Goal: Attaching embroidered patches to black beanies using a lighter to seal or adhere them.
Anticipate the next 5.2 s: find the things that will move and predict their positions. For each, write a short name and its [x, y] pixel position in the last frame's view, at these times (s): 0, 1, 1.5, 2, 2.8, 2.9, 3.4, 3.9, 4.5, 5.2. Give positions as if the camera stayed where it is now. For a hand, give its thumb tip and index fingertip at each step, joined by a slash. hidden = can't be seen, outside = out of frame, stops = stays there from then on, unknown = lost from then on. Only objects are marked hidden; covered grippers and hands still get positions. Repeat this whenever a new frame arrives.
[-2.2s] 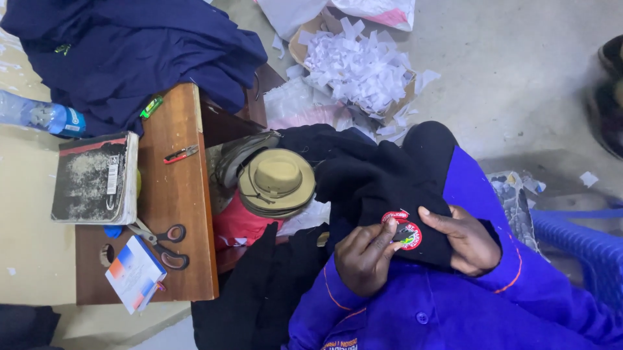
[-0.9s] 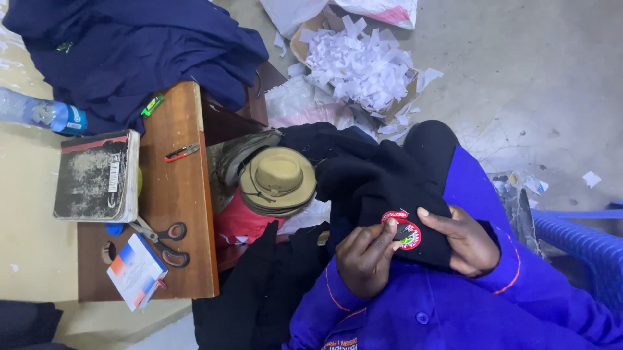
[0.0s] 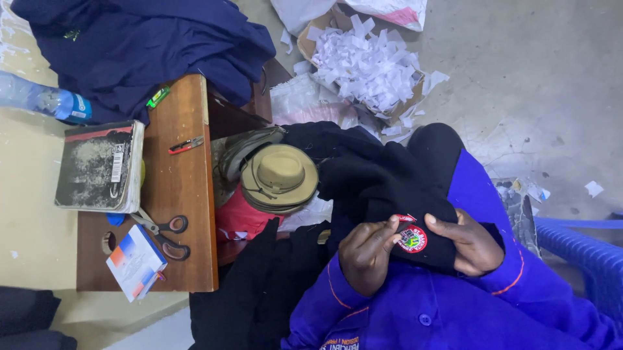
black knit garment with red embroidered patch: [396, 201] [403, 200] [404, 198] [401, 203] [404, 197] [403, 197] [404, 196] [407, 194] [405, 205] [407, 202]
small purple thread snips: [397, 229] [385, 222] [390, 224] [390, 226] [400, 222] [400, 221] [397, 220] [404, 225] [401, 234] [403, 228]
left hand: [397, 232]/[395, 217] [389, 226]/[398, 215] [391, 230]/[396, 212] [389, 226]/[395, 219] [402, 227]/[405, 210] [401, 226]/[404, 209] [400, 221]/[400, 205] [405, 229]/[405, 212] [398, 236]/[407, 224] [407, 234]/[411, 218]
right hand: [424, 217]/[405, 205] [441, 210]/[412, 202] [443, 210]/[415, 198] [432, 209]/[418, 207] [426, 220]/[420, 207] [426, 219]/[420, 207] [430, 208]/[423, 208] [436, 213]/[415, 202] [427, 219]/[420, 222] [425, 216]/[418, 218]

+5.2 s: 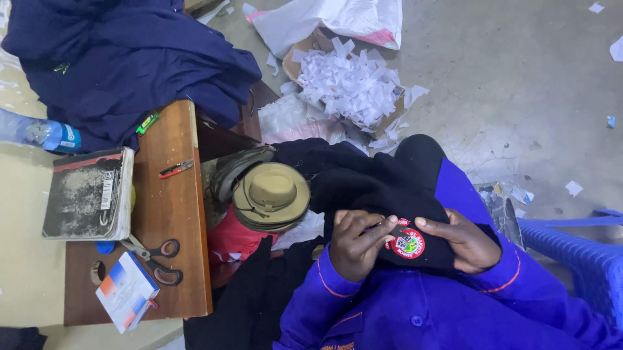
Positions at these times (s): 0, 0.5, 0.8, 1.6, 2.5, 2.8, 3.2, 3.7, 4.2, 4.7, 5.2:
black knit garment with red embroidered patch: [391, 206] [392, 205] [392, 203] [394, 203] [393, 202] [392, 202] [391, 202] [391, 201] [392, 201] [388, 195] [396, 194]
small purple thread snips: [389, 231] [393, 234] [393, 232] [396, 238] [396, 243] [397, 243] [398, 243] [396, 240] [379, 242] [363, 221] [394, 239]
left hand: [393, 237]/[395, 221] [394, 234]/[396, 221] [395, 229]/[399, 220] [397, 244]/[398, 229] [398, 248]/[398, 231] [398, 250]/[397, 230] [400, 248]/[401, 234] [398, 244]/[395, 231] [401, 248]/[384, 216] [384, 219]/[367, 204] [401, 242]/[392, 222]
right hand: [409, 218]/[403, 221] [414, 222]/[398, 216] [416, 220]/[401, 217] [418, 217]/[404, 216] [417, 217]/[408, 213] [416, 217]/[406, 205] [415, 218]/[403, 213] [416, 217]/[408, 207] [417, 218]/[403, 210] [412, 224]/[403, 204] [424, 220]/[414, 197]

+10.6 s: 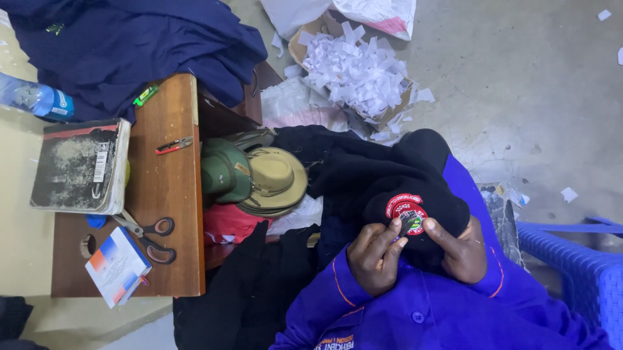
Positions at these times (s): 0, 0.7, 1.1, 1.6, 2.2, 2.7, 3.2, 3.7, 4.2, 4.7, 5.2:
right hand: [427, 220]/[419, 203] [432, 221]/[422, 201] [433, 221]/[421, 210] [428, 224]/[419, 206] [425, 228]/[419, 212] [428, 226]/[420, 212] [426, 228]/[419, 216] [426, 229]/[419, 217] [424, 231]/[418, 221] [427, 232]/[416, 218] [432, 228]/[417, 211]

